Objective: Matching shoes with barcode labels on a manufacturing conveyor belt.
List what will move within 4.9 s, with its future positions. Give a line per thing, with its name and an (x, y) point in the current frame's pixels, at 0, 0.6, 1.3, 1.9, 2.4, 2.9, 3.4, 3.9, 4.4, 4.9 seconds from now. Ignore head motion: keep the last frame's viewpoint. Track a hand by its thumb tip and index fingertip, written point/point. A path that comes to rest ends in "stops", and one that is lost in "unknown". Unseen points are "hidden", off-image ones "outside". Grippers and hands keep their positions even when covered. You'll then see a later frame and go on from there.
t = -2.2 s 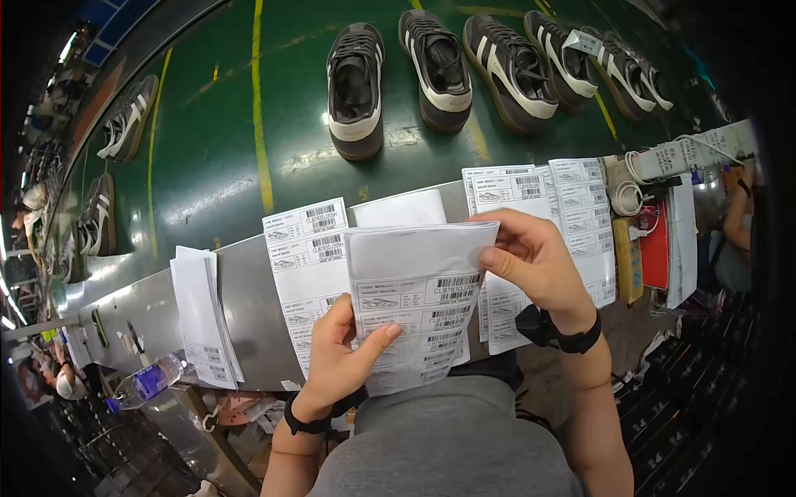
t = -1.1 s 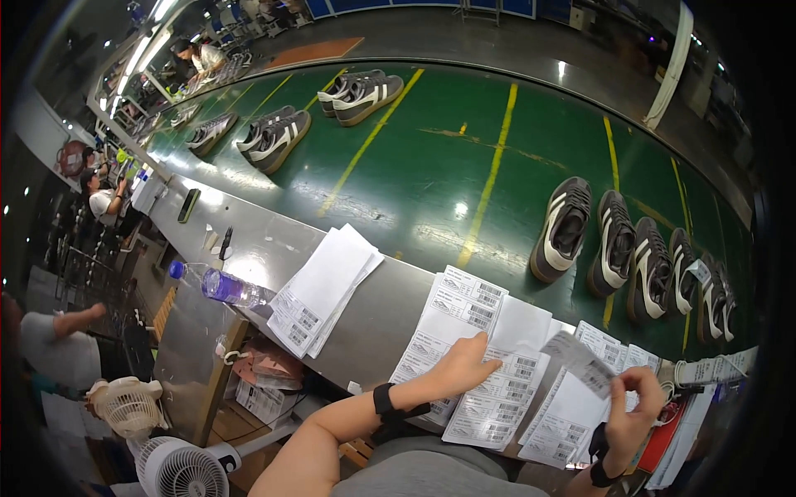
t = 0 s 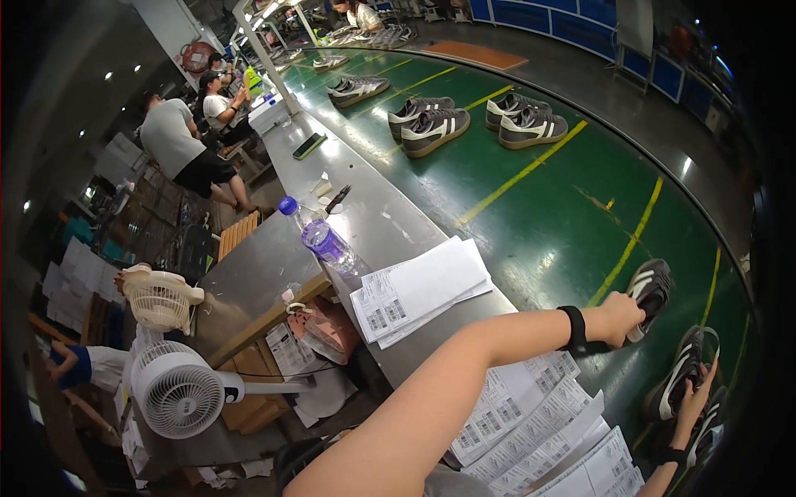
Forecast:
grey sneaker with white stripes: (644, 298) (635, 302) (635, 302) (635, 302) (642, 309) (615, 427) (638, 420) (677, 386) stops
grey sneaker with white stripes: (680, 373) (681, 377) (649, 407) (650, 416) (683, 428) stops
white barcode label: (709, 342) (710, 344) (687, 349) (732, 322) (692, 299) (652, 339) (677, 345) (687, 404) (699, 432) (699, 432)
left hand: (614, 344)/(627, 325) (622, 382)/(646, 351) (610, 468)/(619, 440) (612, 396)/(646, 365) (607, 343)/(613, 321) (587, 463)/(602, 427) (590, 470)/(603, 444) (600, 421)/(622, 402) (510, 473)/(527, 460) (508, 471)/(528, 455)
right hand: (692, 384)/(717, 356) (697, 387)/(717, 359) (672, 407)/(702, 366) (671, 398)/(715, 371) (650, 343)/(697, 324) (625, 389)/(655, 357) (647, 399)/(664, 375) (682, 404)/(689, 413) unknown

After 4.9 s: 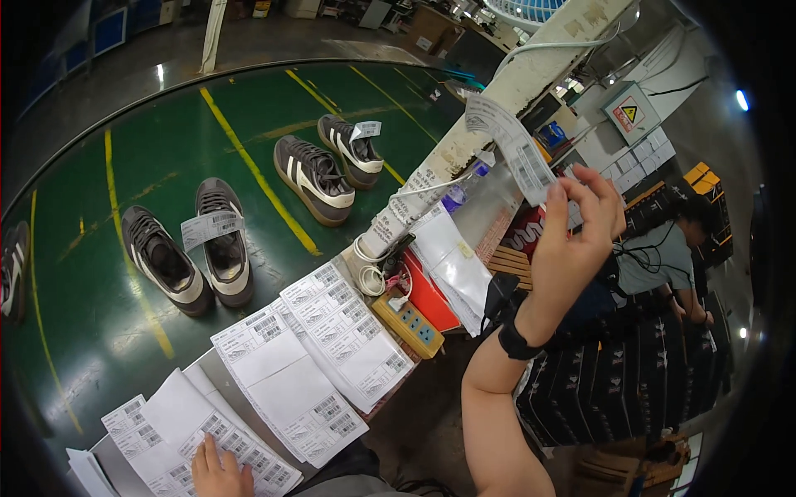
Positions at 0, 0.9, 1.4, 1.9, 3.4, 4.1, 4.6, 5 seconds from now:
left hand: (243, 470)/(222, 452) (267, 479)/(248, 467) (209, 485)/(172, 471) (202, 486)/(167, 471) (202, 482)/(183, 475) (199, 484)/(180, 475) stops

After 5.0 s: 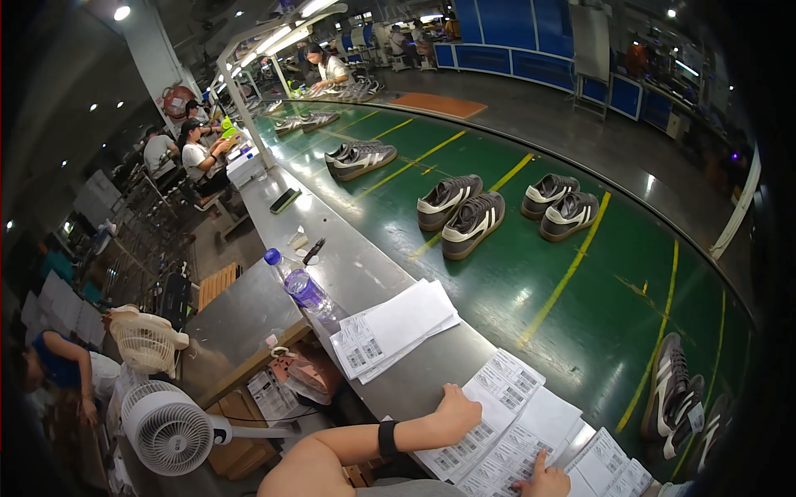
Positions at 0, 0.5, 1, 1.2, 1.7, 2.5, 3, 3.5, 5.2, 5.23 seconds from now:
grey sneaker with white stripes: (568, 216) (568, 216) (568, 216) (568, 216) (574, 222) (584, 324) (555, 406) (539, 425) (625, 338) (625, 338)
grey sneaker with white stripes: (547, 195) (547, 195) (547, 195) (547, 195) (557, 196) (563, 293) (563, 293) (563, 293) (562, 338) (569, 325)
left hand: (452, 432)/(462, 413) (466, 420)/(461, 390) (534, 272)/(551, 224) (560, 240)/(570, 200) (565, 242)/(549, 219) (564, 375)/(570, 356) (559, 446)/(564, 413) (560, 437)/(566, 416) (557, 370)/(571, 359) (566, 358)/(578, 345)
right hand: (530, 480)/(545, 449) (526, 480)/(538, 462) (508, 476)/(526, 455) (509, 479)/(526, 455) (503, 478)/(523, 448) (600, 403)/(611, 387) (595, 365)/(601, 361) (594, 352)/(594, 362) (607, 331)/(613, 320) (616, 333)/(624, 318)

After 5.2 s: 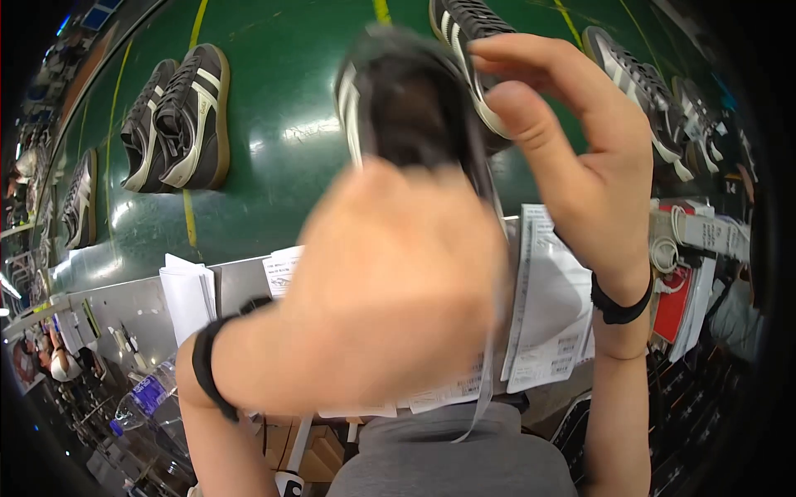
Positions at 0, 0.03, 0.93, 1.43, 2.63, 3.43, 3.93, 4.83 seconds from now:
stack of barcode label sheets: (448, 379) (448, 379) (462, 398) (447, 378) (533, 356) stops
grey sneaker with white stripes: (410, 124) (405, 101) (525, 78) stops
white barcode label: hidden hidden (459, 404) (447, 408) (682, 107) stops
left hand: (440, 285)/(452, 248) (439, 237)/(445, 201) (436, 371)/(435, 341) (420, 321)/(407, 318) (403, 332)/(413, 284) (421, 355)/(441, 313) (417, 357)/(439, 313) (421, 315)/(423, 300)
right hand: (489, 122)/(484, 86) (516, 116)/(510, 69) (514, 365)/(512, 357) (476, 431)/(477, 431) (495, 343)/(525, 318) (507, 365)/(539, 338) (497, 359)/(531, 330) (500, 322)/(512, 307)

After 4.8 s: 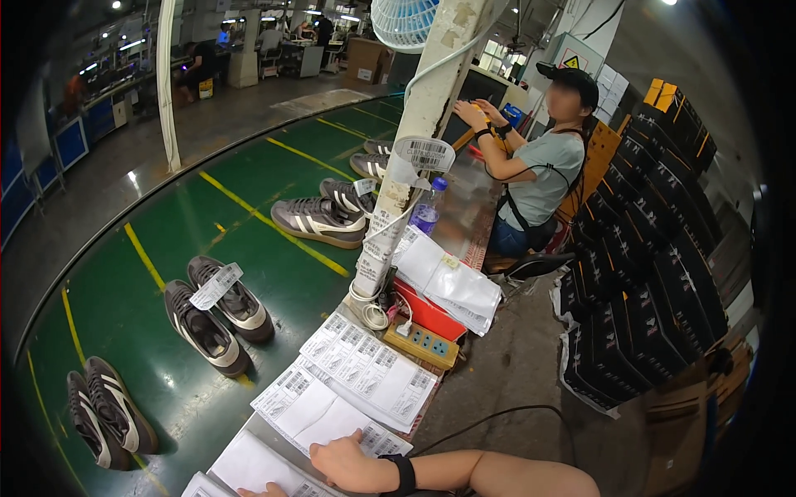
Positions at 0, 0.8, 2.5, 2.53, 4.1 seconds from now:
left hand: outside/(271, 494) outside/(271, 487) outside/(269, 496) outside/(271, 496) (188, 468)/(140, 443)
right hand: (327, 468)/(322, 455) (324, 462)/(321, 453) (328, 468)/(330, 451) (331, 468)/(330, 451) (337, 479)/(348, 455)

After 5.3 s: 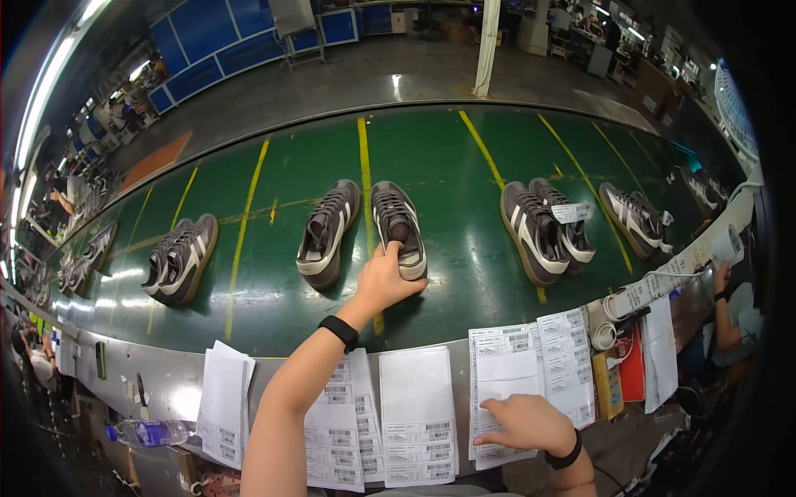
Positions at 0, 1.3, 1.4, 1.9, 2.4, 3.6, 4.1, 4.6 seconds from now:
grey sneaker with white stripes: (398, 231) (404, 298) (406, 305) (411, 355) (421, 376) (440, 231) stops
grey sneaker with white stripes: (327, 234) (327, 234) (327, 234) (327, 234) (327, 234) (347, 332) (360, 342) (324, 274)
left hand: (422, 285)/(398, 243) (413, 345)/(387, 338) (411, 352)/(385, 344) (416, 411)/(399, 361) (395, 428)/(397, 399) (368, 421)/(344, 398) (361, 413)/(341, 393) (368, 381)/(359, 345)
right hand: (474, 442)/(497, 414) (402, 279)/(407, 256) (397, 272)/(409, 261) (402, 318)/(413, 301) (403, 302)/(409, 310) (363, 323)/(358, 305) (357, 299)/(362, 301) (478, 422)/(478, 414)

